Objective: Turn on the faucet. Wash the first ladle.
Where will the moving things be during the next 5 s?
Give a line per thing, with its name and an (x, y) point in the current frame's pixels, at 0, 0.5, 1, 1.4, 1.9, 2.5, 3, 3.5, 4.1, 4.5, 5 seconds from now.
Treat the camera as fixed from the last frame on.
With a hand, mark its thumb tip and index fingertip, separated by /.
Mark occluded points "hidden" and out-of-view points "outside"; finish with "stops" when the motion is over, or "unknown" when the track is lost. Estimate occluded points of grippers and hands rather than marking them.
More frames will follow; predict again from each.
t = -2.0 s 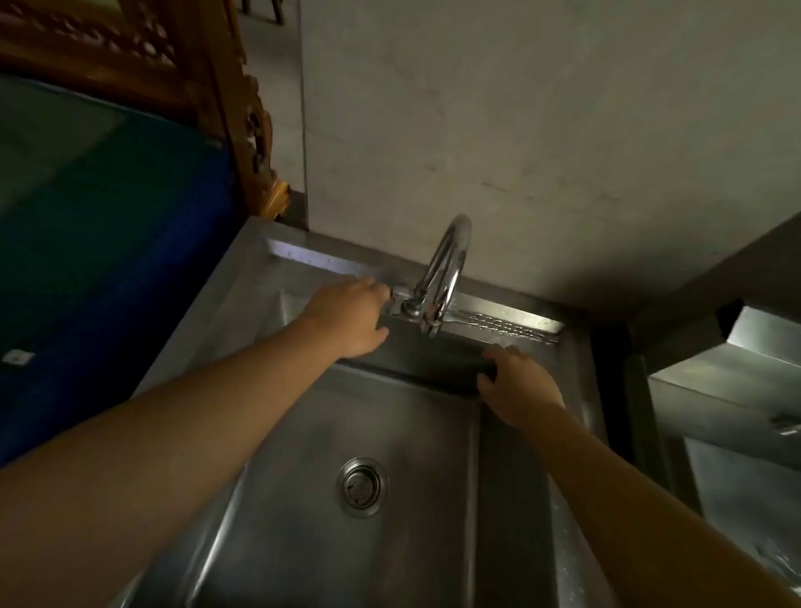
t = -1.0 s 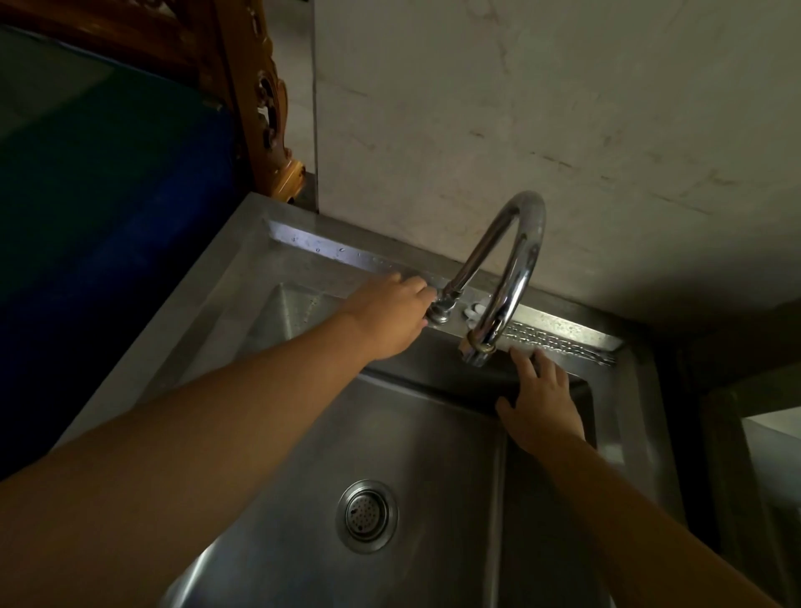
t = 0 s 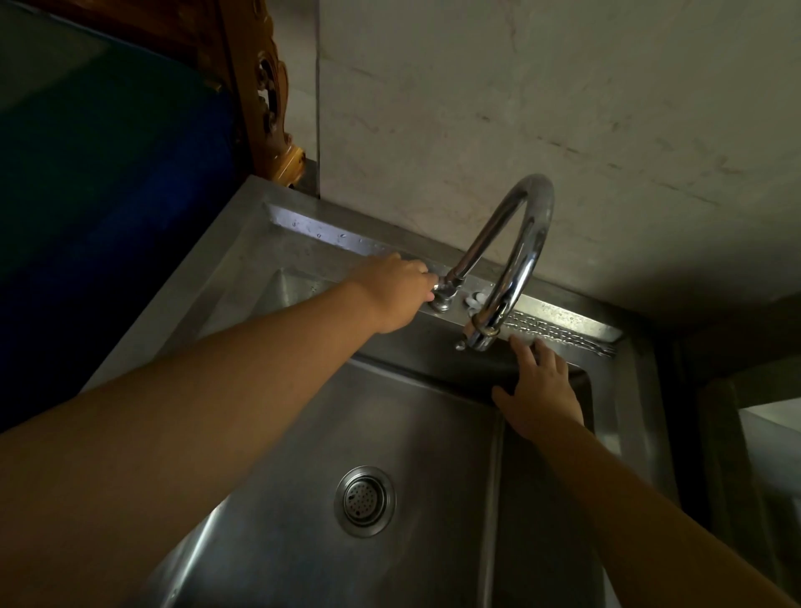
twisted metal bar spoon with fork end: (541, 333) (541, 333) (541, 333) (541, 333) (537, 326) (550, 332) (441, 445) (406, 476) (419, 512) (413, 499) (403, 489)
left hand: (424, 291)/(427, 275) (420, 289)/(428, 277) (425, 291)/(429, 278) (390, 335)/(388, 280) (380, 347)/(384, 279) (382, 349)/(383, 281) (431, 396)/(424, 395) (430, 421)/(433, 422) (437, 430)/(443, 435) (436, 419)/(447, 424) (427, 414)/(440, 421)
right hand: (494, 391)/(517, 332) (494, 391)/(517, 333) (494, 392)/(516, 333) (531, 360)/(533, 331) (543, 333)/(541, 329) (546, 342)/(548, 343) (433, 438)/(441, 442) (438, 431)/(431, 435) (434, 402)/(421, 427) (442, 356)/(422, 400) (427, 388)/(411, 405)

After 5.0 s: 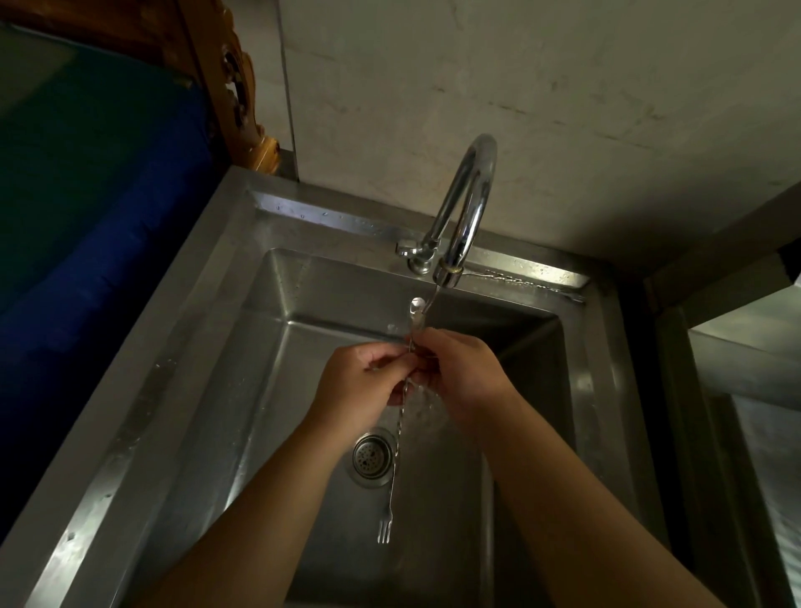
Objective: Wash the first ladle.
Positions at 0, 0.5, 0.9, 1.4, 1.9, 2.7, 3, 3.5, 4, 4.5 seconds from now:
twisted metal bar spoon with fork end: (400, 420) (407, 401) (413, 399) (410, 386) (407, 399) (443, 385) (455, 423) (456, 446) (455, 457) (456, 465)
left hand: (415, 356)/(425, 358) (419, 352)/(427, 351) (430, 362)/(434, 350) (425, 364)/(437, 351) (430, 368)/(423, 359) (392, 307)/(387, 274) (377, 317)/(366, 254) (375, 326)/(366, 256) stops
right hand: (412, 335)/(400, 351) (416, 342)/(408, 347) (418, 336)/(416, 348) (425, 287)/(424, 339) (411, 332)/(412, 351) (449, 352)/(447, 353) (470, 388)/(472, 388) (461, 419)/(462, 416) (452, 418)/(461, 419) (452, 354)/(453, 349)

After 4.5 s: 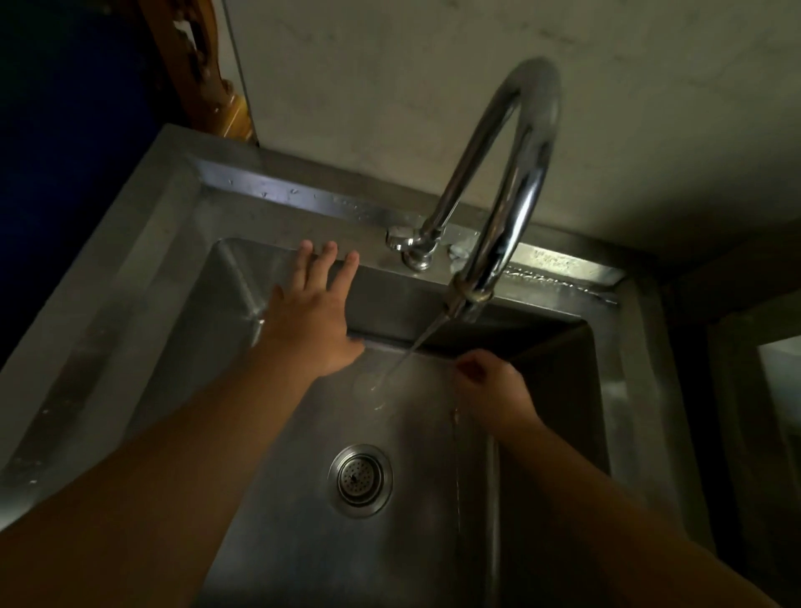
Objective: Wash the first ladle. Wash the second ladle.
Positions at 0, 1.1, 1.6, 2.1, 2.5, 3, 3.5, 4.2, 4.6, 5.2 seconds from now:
twisted metal bar spoon with fork end: (536, 278) (555, 271) (439, 395) (394, 454) (414, 508) (410, 534) (407, 508) (404, 488) (398, 478) (394, 476)
left hand: (362, 339)/(350, 244) (356, 340)/(350, 243) (386, 347)/(373, 318) (407, 395)/(410, 395) (426, 412)/(436, 414) (436, 423)/(438, 423) (421, 409)/(436, 413) (417, 398)/(422, 398) stops
right hand: (456, 366)/(457, 360) (548, 276)/(541, 273) (433, 402)/(430, 396) (399, 450)/(395, 449) (420, 368)/(406, 375) (412, 368)/(402, 396) (421, 310)/(414, 390) (405, 365)/(402, 377) (404, 359)/(408, 385) (401, 346)/(407, 379)

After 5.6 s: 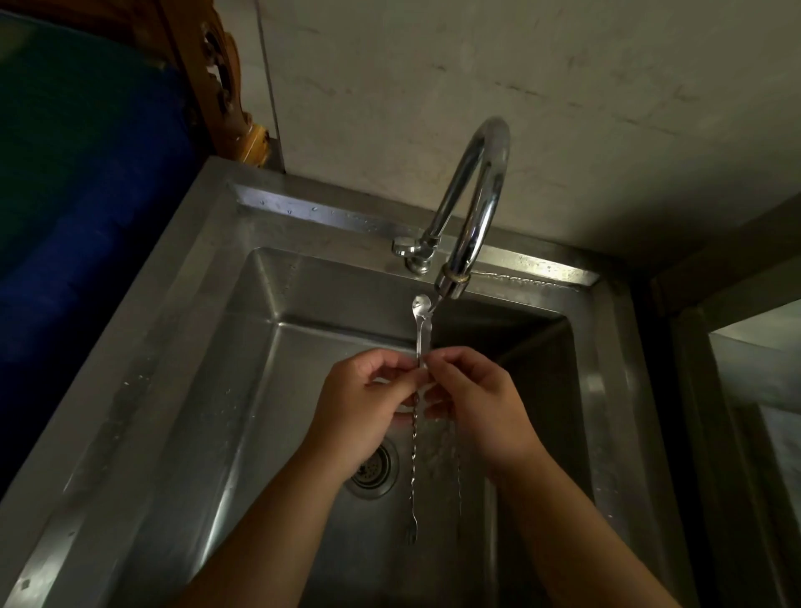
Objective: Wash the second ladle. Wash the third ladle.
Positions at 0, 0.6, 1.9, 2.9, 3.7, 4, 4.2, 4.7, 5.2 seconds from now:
twisted metal bar spoon with fork end: (416, 416) (441, 430) (466, 459) (470, 474) stops
twisted metal bar spoon with fork end: (516, 280) (516, 280) (516, 280) (512, 278) (498, 331) (443, 386) (413, 429) (413, 440) (415, 456)
left hand: (427, 371)/(421, 369) (435, 366)/(424, 360) (363, 332)/(358, 255) (366, 333)/(357, 255) (373, 317)/(356, 260) (415, 339)/(418, 341) (420, 360)/(425, 363) (422, 369)/(431, 378) (424, 369)/(434, 374)
right hand: (431, 365)/(420, 371) (438, 421)/(439, 416) (472, 441)/(477, 448) (500, 281)/(500, 270) (484, 318)/(483, 314) (436, 363)/(430, 366) (407, 388)/(398, 396) (430, 358)/(425, 372) (419, 342)/(411, 368)

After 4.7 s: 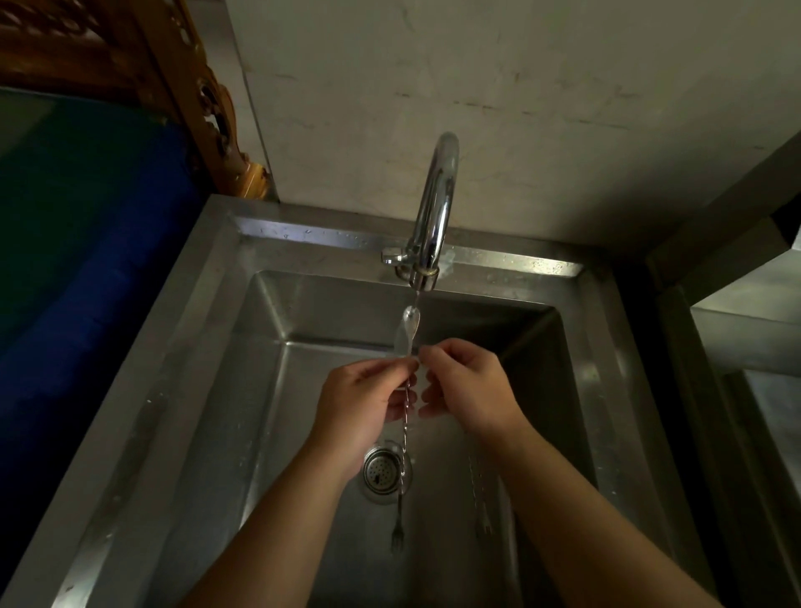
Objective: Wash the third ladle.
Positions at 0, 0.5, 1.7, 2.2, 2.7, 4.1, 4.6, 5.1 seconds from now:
twisted metal bar spoon with fork end: (473, 476) (473, 476) (473, 476) (473, 476) (473, 476) (472, 466) (475, 469) (464, 460)
twisted metal bar spoon with fork end: (482, 474) (482, 474) (482, 474) (482, 474) (482, 474) (479, 461) (476, 466) (464, 460)
twisted metal bar spoon with fork end: (405, 424) (409, 438) (394, 415) (394, 403) (396, 405) (395, 412) (389, 433) (388, 449)
left hand: (413, 364)/(421, 370) (415, 363)/(424, 367) (407, 362)/(417, 360) (405, 368)/(417, 358) (403, 358)/(412, 353) (397, 380)/(399, 364) (392, 401)/(393, 383) (393, 413)/(394, 400)
right hand: (420, 353)/(417, 366) (409, 339)/(404, 365) (402, 345)/(395, 356) (398, 307)/(401, 352) (394, 330)/(397, 350) (460, 455)/(478, 449) (469, 466)/(482, 463) (453, 454)/(460, 461)

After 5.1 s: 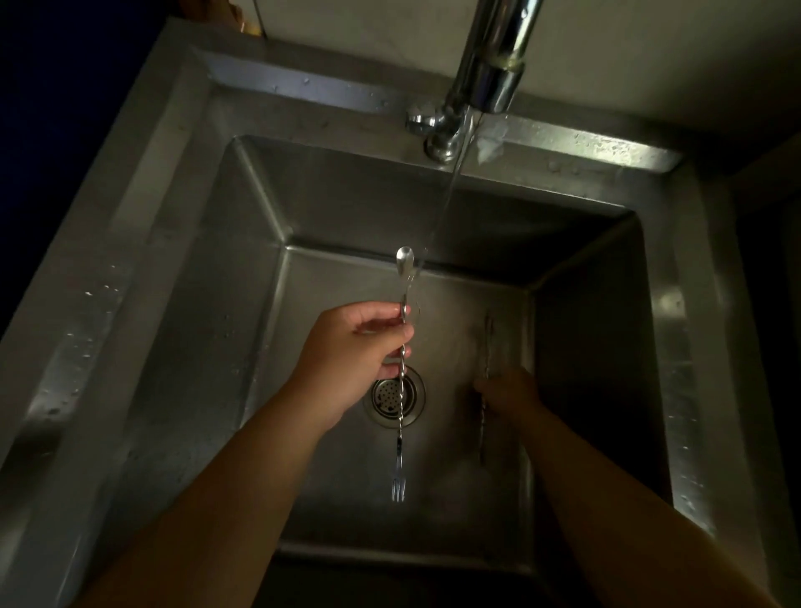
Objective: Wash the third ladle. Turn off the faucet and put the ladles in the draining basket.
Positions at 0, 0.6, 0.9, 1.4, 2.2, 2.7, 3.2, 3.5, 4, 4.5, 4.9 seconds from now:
twisted metal bar spoon with fork end: (484, 389) (435, 345) (436, 337) (444, 317) (437, 237) (432, 219) (434, 223) (426, 230) (444, 256) (543, 323) (576, 336)
twisted metal bar spoon with fork end: (486, 389) (436, 345) (437, 337) (445, 318) (439, 239) (434, 221) (436, 226) (428, 232) (446, 260) (545, 328) (575, 341)
twisted metal bar spoon with fork end: (402, 374) (419, 337) (431, 338) (438, 320) (434, 244) (429, 227) (432, 231) (424, 237) (441, 263) (537, 321) (568, 334)
left hand: (410, 330)/(413, 314) (424, 283)/(442, 271) (431, 273)/(459, 247) (455, 273)/(488, 268) (435, 255)/(460, 222) (413, 243)/(465, 260) (420, 246)/(459, 254) (422, 231)/(440, 297) (437, 236)/(457, 234) (417, 199)/(419, 92) (411, 238)/(411, 141)
right hand: (473, 382)/(480, 389) (430, 354)/(435, 358) (427, 334)/(438, 347) (457, 210)/(451, 218) (438, 186)/(427, 217) (415, 186)/(407, 193) (426, 194)/(423, 201) (419, 196)/(415, 224) (468, 194)/(451, 208) (606, 282)/(575, 275) (617, 296)/(611, 283)

